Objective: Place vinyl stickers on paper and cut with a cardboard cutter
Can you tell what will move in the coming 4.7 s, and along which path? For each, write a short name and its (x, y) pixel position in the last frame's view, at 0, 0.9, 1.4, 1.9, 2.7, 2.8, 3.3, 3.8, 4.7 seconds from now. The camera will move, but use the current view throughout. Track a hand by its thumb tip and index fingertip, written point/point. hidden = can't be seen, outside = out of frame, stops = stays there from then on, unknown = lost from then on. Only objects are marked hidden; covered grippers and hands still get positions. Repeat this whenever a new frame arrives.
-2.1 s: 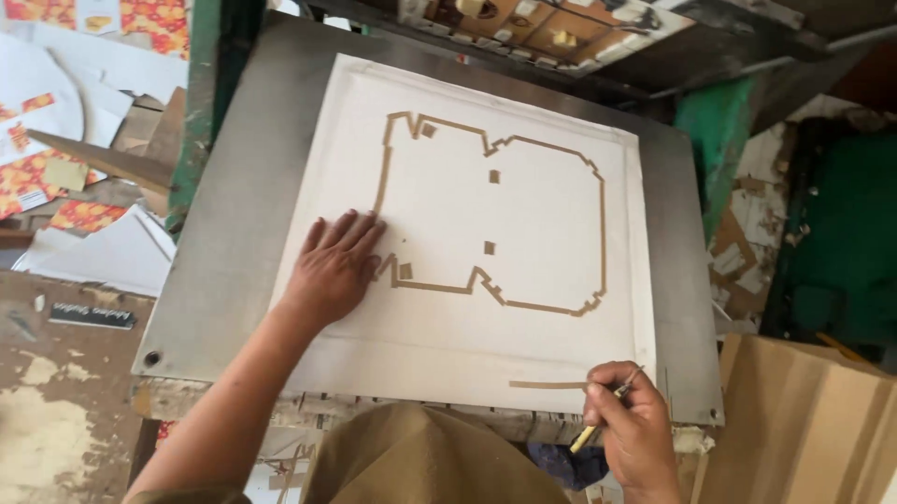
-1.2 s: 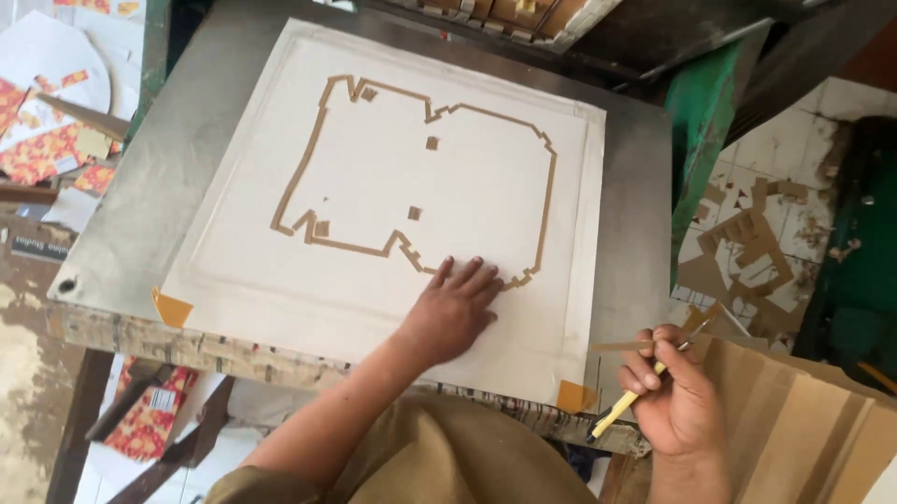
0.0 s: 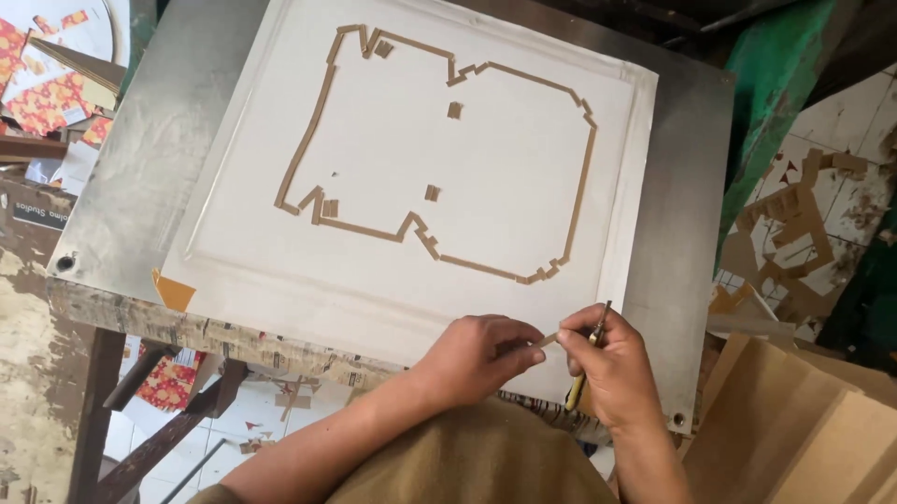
yellow utility knife: (586, 358) (581, 362) (575, 367) (510, 331) (490, 331) (508, 330) (525, 289) (488, 226) (489, 229)
short brown adhesive strip: (547, 340) (511, 272) (515, 271) (518, 270) (526, 255) (479, 219) hidden hidden (465, 253)
left hand: (541, 356)/(540, 343) (504, 258)/(488, 263) (505, 266)/(488, 258) (510, 259)/(507, 245) (520, 250)/(521, 249) (470, 222)/(474, 222) (454, 246)/(456, 252) (451, 246)/(449, 250) (468, 255)/(436, 236)
right hand: (559, 332)/(567, 330) (592, 333)/(578, 323) (577, 360)/(583, 324) (516, 310)/(537, 275) (494, 304)/(519, 279) (516, 308)/(540, 281) (514, 278)/(519, 256) (475, 257)/(486, 243) (475, 254)/(491, 242)

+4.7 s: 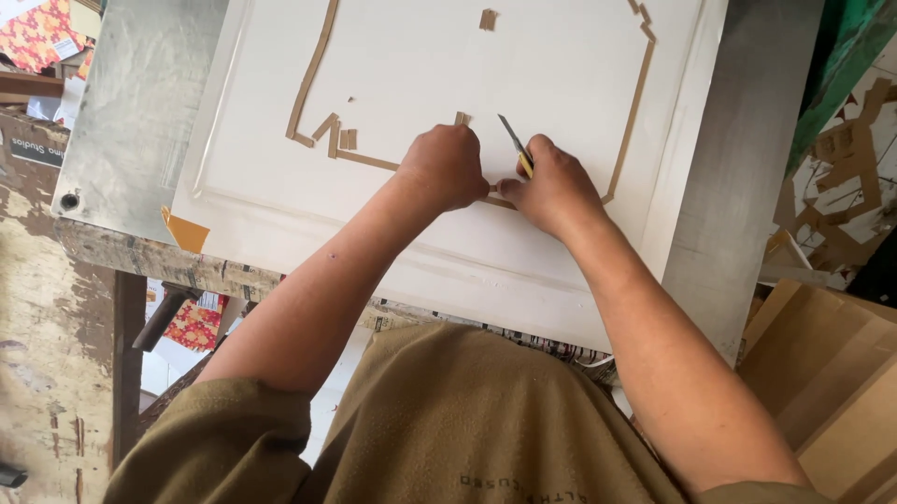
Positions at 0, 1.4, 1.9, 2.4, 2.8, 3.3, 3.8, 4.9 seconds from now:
yellow utility knife: (523, 160) (512, 263) (527, 266) (579, 210) (566, 206) (555, 197) (526, 173) (516, 239)
short brown adhesive strip: (493, 188) (487, 280) hidden hidden hidden hidden hidden hidden
left hand: (495, 191)/(460, 170) (476, 294)/(478, 274) (485, 278)/(482, 272) (480, 198)/(469, 211) (486, 186)/(479, 187) (482, 183)/(478, 181) (480, 180)/(469, 173) (467, 231)/(465, 228)
right hand: (506, 188)/(524, 175) (491, 285)/(494, 254) (506, 286)/(510, 265) (563, 209)/(570, 194) (550, 203)/(552, 191) (539, 194)/(541, 183) (509, 189)/(519, 169) (508, 244)/(502, 201)

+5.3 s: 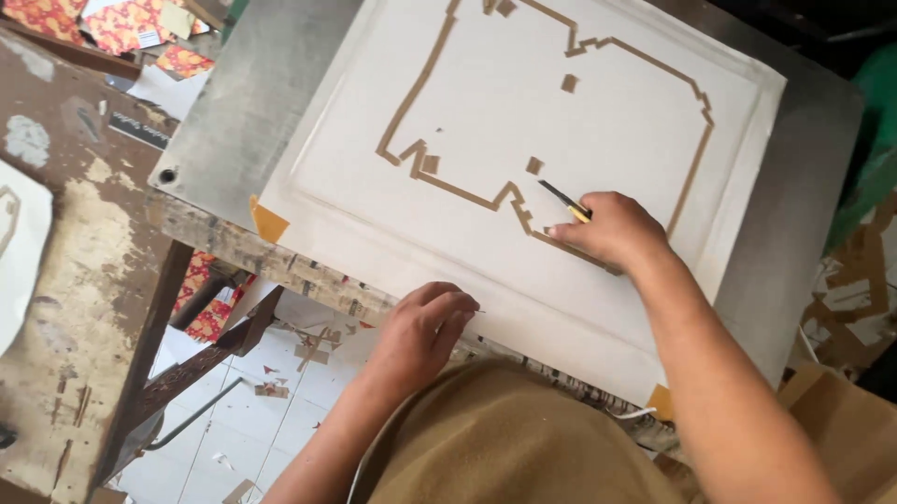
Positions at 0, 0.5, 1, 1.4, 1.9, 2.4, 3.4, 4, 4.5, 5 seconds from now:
yellow utility knife: (575, 210) (532, 304) (537, 292) (585, 279) (758, 252) (761, 253) (741, 250) (782, 129) (721, 56) (697, 42)
short brown adhesive strip: hidden hidden hidden (475, 270) (376, 193) (371, 193) (346, 201) (670, 71) stops
left hand: (466, 316)/(475, 308) (501, 312)/(505, 314) (506, 290)/(489, 254) (461, 271)/(462, 273) (364, 202)/(367, 197) (365, 203)/(363, 200) (339, 207)/(338, 207) (663, 73)/(648, 86) (658, 72)/(651, 77) (660, 67)/(661, 82)
right hand: (555, 236)/(581, 235) (509, 323)/(523, 317) (513, 306)/(531, 311) (566, 275)/(552, 252) (753, 250)/(759, 246) (755, 253)/(758, 252) (739, 252)/(747, 245) (769, 128)/(762, 131) (708, 71)/(706, 69) (681, 70)/(689, 67)

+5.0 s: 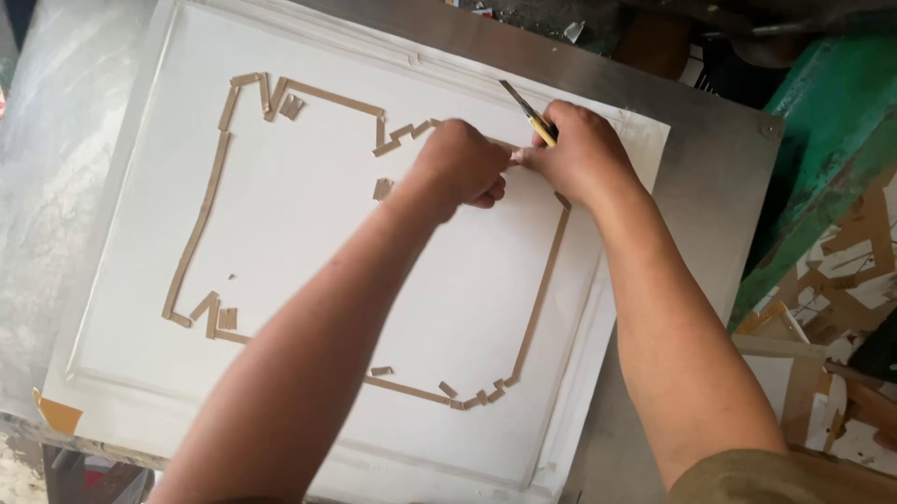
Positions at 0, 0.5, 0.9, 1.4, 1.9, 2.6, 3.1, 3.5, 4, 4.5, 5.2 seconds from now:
yellow utility knife: (538, 126) (540, 130) (539, 130) (539, 214) (525, 214) (588, 238) (580, 239) (577, 195) (551, 127) (565, 144) (559, 139)
left hand: (498, 162)/(505, 178) (471, 155)/(483, 152) (496, 166)/(472, 165) (481, 174)/(485, 179) (491, 171)/(478, 173) (503, 166)/(506, 169) (491, 165)/(490, 168) (497, 175)/(491, 175) (472, 150)/(481, 162) (508, 167)/(484, 161) (403, 277)/(376, 221)
right hand: (524, 163)/(537, 154) (523, 162)/(542, 159) (521, 159)/(541, 155) (542, 227)/(538, 171) (533, 234)/(525, 178) (582, 212)/(589, 170) (576, 216)/(580, 171) (575, 190)/(579, 143) (518, 159)/(560, 126) (528, 156)/(563, 121) (509, 163)/(561, 122)

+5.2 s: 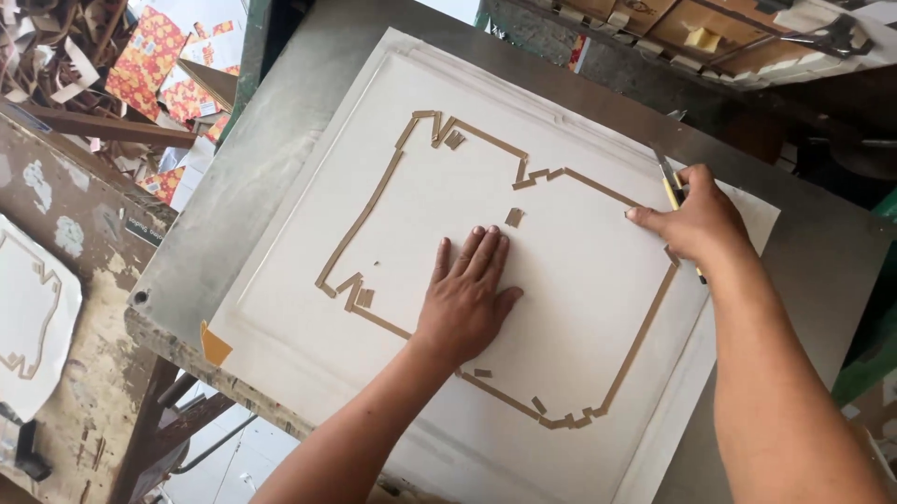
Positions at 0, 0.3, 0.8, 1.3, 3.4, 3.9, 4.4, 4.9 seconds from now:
yellow utility knife: (677, 199) (682, 199) (688, 206) (681, 193) hidden hidden (560, 303) outside
left hand: (519, 289)/(504, 238) (459, 378)/(456, 328) (307, 384)/(293, 341) (299, 365)/(294, 339) outside unknown

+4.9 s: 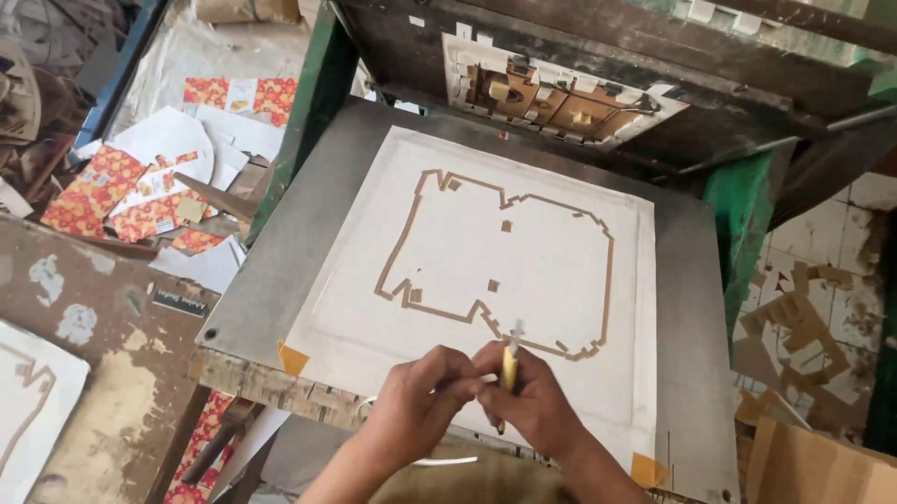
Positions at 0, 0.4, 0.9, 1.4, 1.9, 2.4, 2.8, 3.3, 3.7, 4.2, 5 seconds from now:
yellow utility knife: (509, 371) (494, 378) (468, 336) (454, 338) (462, 344) (480, 359) (496, 372) (477, 400) (475, 380) (454, 408) (518, 418)
long adhesive strip with white backing: (442, 461) (243, 467) (437, 334) (444, 330) (454, 341) (457, 356) (448, 345) (449, 358) (418, 355) (393, 332) (309, 306)
left hand: (474, 383)/(462, 381) (204, 300)/(231, 288) (427, 339)/(435, 340) (438, 337)/(446, 339) (448, 348)/(450, 347) (452, 365)/(457, 362) (443, 349)/(453, 346) (438, 348)/(452, 348) (415, 320)/(434, 319) (390, 286)/(403, 285) (217, 222)/(230, 217)
right hand: (474, 389)/(475, 378) (474, 366)/(476, 381) (465, 350)/(457, 348) (457, 340)/(461, 359) (467, 351)/(474, 367) (461, 357)/(458, 366) (463, 368)/(463, 362) (454, 359)/(460, 364) (440, 373)/(446, 383) (422, 404)/(429, 417) (492, 420)/(502, 435)

